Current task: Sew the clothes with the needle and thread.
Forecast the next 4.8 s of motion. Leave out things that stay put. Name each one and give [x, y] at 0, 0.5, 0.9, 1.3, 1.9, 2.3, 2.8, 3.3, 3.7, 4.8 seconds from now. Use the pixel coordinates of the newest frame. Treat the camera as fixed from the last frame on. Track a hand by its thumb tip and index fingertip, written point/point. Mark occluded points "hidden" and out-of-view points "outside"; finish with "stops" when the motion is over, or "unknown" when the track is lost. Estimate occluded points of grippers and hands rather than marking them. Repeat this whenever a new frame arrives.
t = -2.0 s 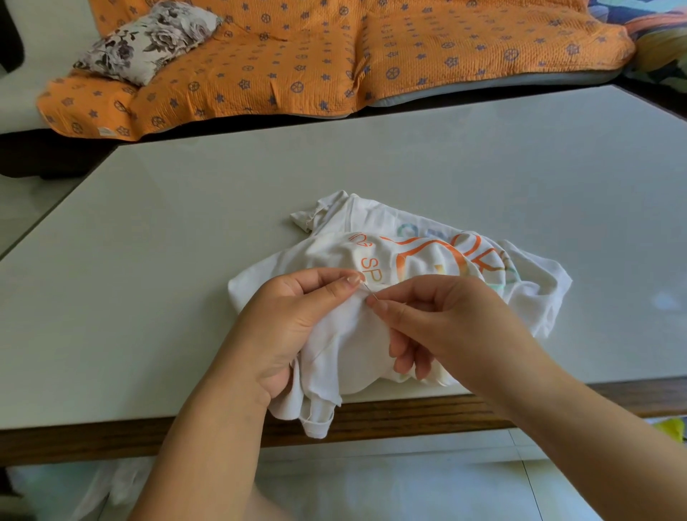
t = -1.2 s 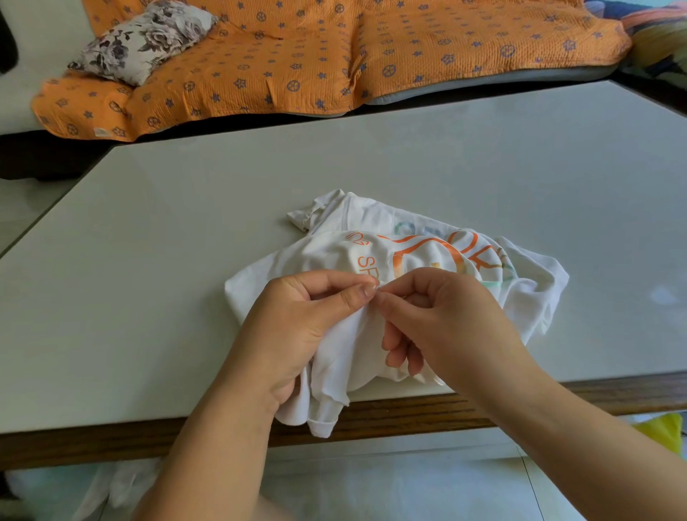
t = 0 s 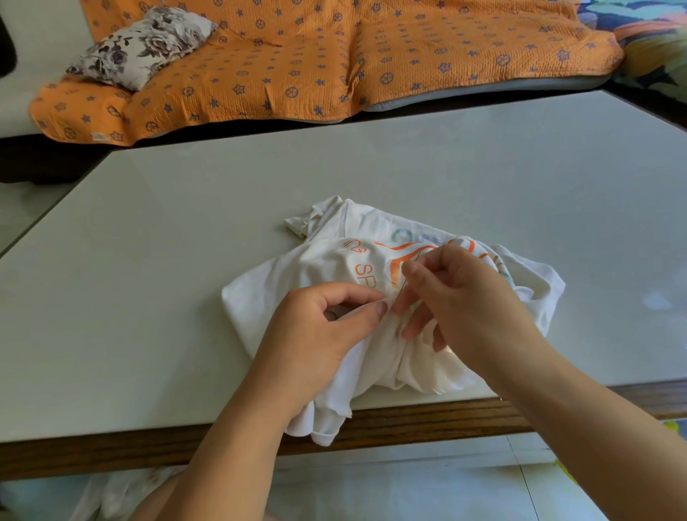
sewing needle with white thread: [413, 259] [467, 222] [503, 189] [380, 280] [371, 302] [373, 305] [371, 305] [374, 303] [373, 295] [487, 213]
left hand: [386, 305]/[393, 300] [377, 298]/[383, 296] [371, 302]/[381, 297] [369, 302]/[377, 297] [357, 295]/[365, 297] [361, 295]/[366, 298] [361, 297]/[368, 297] [366, 309]/[371, 305] [367, 311]/[370, 301] [356, 296]/[363, 294]
right hand: [407, 258]/[406, 277] [456, 229]/[455, 229] [491, 197]/[489, 200] [400, 274]/[397, 284] [393, 311]/[379, 319] [398, 311]/[380, 318] [394, 316]/[379, 323] [382, 310]/[373, 315] [381, 302]/[371, 309] [469, 222]/[469, 221]

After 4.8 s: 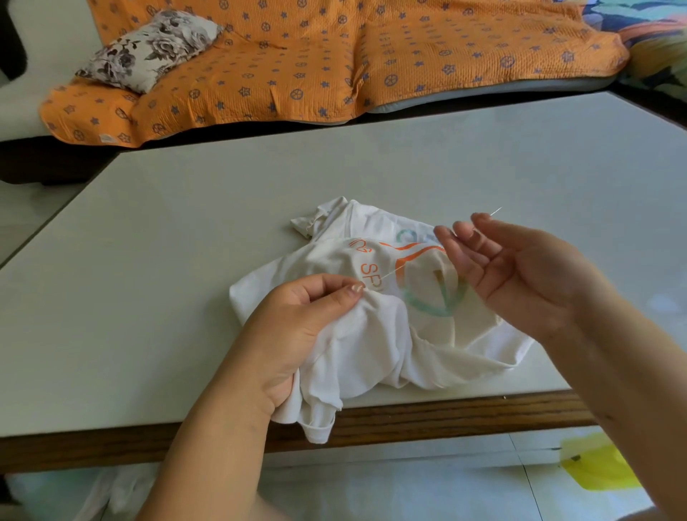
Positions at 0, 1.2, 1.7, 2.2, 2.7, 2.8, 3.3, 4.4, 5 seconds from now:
sewing needle with white thread: [492, 214] [391, 269] [386, 275] [368, 290] [369, 292] [371, 292] [382, 286] [487, 182] [381, 291]
left hand: [362, 295]/[369, 293] [355, 299]/[362, 297] [360, 295]/[367, 288] [360, 292]/[364, 283] [365, 294]/[366, 287] [368, 296]/[372, 288] [376, 299]/[389, 287] [387, 308]/[395, 302] [380, 307]/[385, 304]
right hand: [473, 222]/[474, 222] [394, 280]/[394, 286] [393, 287]/[391, 291] [388, 301]/[371, 304] [388, 304]/[371, 307] [386, 300]/[372, 308] [386, 285]/[387, 282] [474, 195]/[473, 196] [397, 283]/[389, 292]

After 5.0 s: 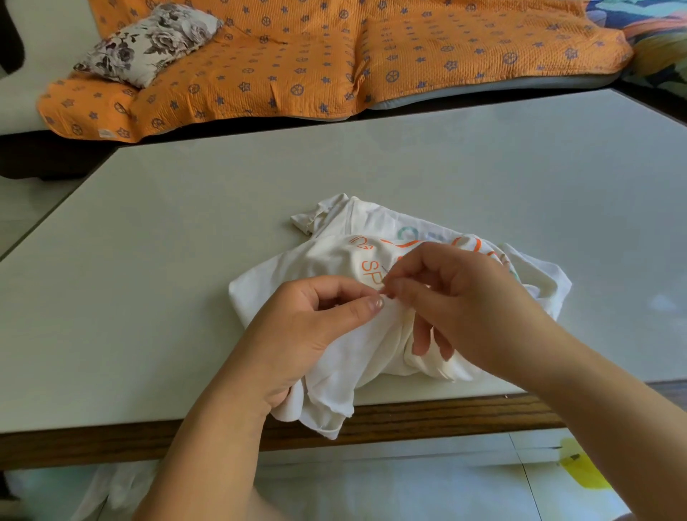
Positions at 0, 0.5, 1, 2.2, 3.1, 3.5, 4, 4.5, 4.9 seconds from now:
sewing needle with white thread: [382, 289] [381, 301] [382, 306] [384, 300] [446, 213] [505, 177] [500, 179] [384, 281] [385, 275]
left hand: [381, 306]/[386, 303] [369, 304]/[376, 299] [365, 301]/[371, 299] [387, 311]/[383, 306] [386, 307]/[390, 298] [381, 308]/[383, 297] [376, 315]/[378, 305] [374, 310]/[377, 302] [362, 300]/[366, 291]
right hand: [398, 281]/[390, 290] [403, 304]/[384, 311] [404, 311]/[392, 322] [396, 299]/[373, 294] [437, 228]/[431, 227] [488, 193]/[491, 190] [485, 195]/[483, 199] [392, 282]/[391, 292] [393, 277]/[395, 284]

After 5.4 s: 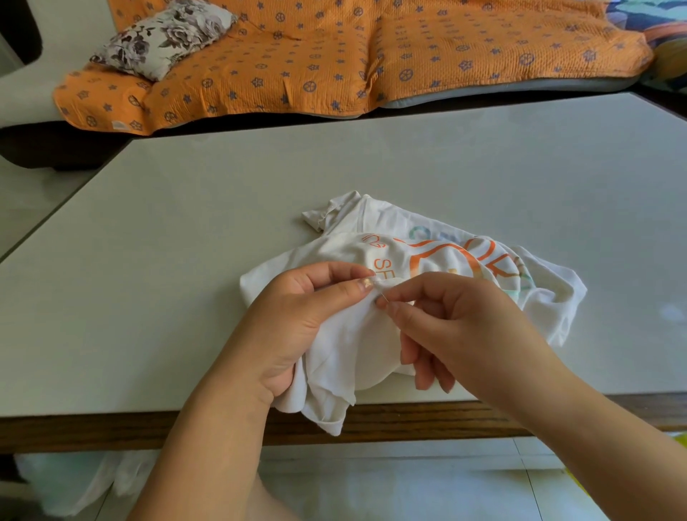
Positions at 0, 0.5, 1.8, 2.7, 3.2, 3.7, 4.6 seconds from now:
sewing needle with white thread: [379, 291] [381, 292] [464, 215] [393, 286] [392, 301] [389, 304] [382, 295]
left hand: [371, 290]/[380, 281] [376, 296]/[376, 286] [394, 301]/[397, 295] [390, 309]/[394, 303] [386, 297]/[389, 296] [381, 300]/[388, 296] [386, 303]/[384, 300]
right hand: [392, 300]/[382, 311] [391, 298]/[386, 313] [459, 222]/[452, 229] [418, 268]/[416, 276] [418, 303]/[396, 309] [416, 307]/[391, 314] [389, 297]/[382, 293]

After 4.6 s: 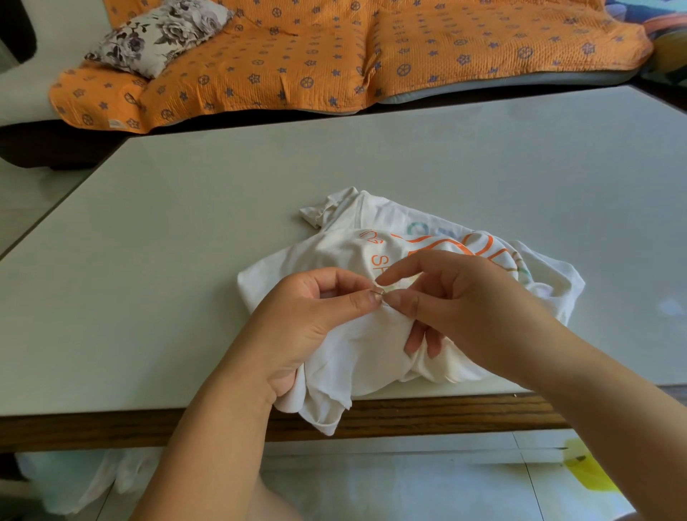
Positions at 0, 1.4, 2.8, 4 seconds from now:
sewing needle with white thread: [379, 290] [519, 198] [402, 245] [379, 284]
left hand: [383, 298]/[381, 295] [362, 286]/[368, 283] [364, 286]/[368, 282] [376, 293]/[380, 288]
right hand: [387, 292]/[379, 288] [513, 200]/[511, 192] [408, 258]/[404, 267] [385, 286]/[383, 300]

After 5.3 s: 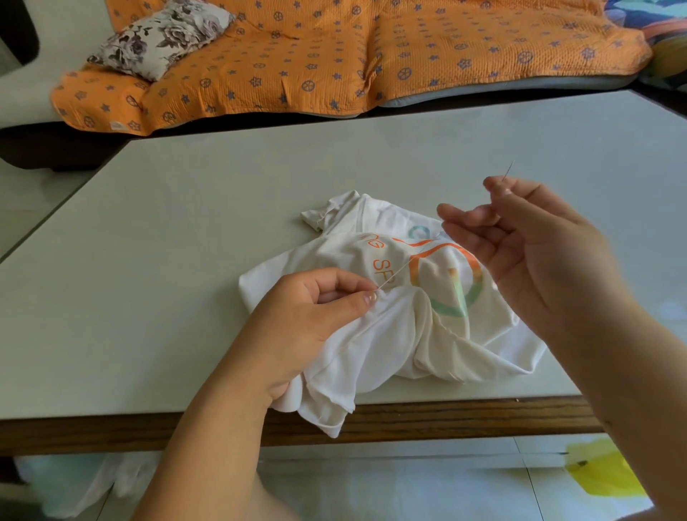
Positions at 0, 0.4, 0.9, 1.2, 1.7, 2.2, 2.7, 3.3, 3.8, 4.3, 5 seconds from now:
sewing needle with white thread: [506, 174] [446, 216] [382, 292] [385, 298] [382, 299] [381, 290] [374, 285] [439, 212] [516, 175] [448, 216] [380, 271]
left hand: [372, 299]/[379, 296] [377, 300]/[381, 296] [374, 293]/[381, 289] [374, 293]/[381, 291] [377, 297]/[383, 292] [380, 301]/[379, 296] [381, 296]/[379, 290] [383, 298]/[385, 293] [372, 295]/[375, 290] [375, 291]/[376, 286] [371, 284]/[375, 282]
right hand: [493, 189]/[490, 186] [449, 222]/[445, 229] [407, 296]/[384, 301] [408, 303]/[388, 312] [399, 303]/[384, 314] [390, 293]/[381, 298] [386, 292]/[369, 287] [432, 229]/[430, 229] [496, 202]/[498, 193] [456, 217]/[453, 215] [394, 261]/[392, 267]

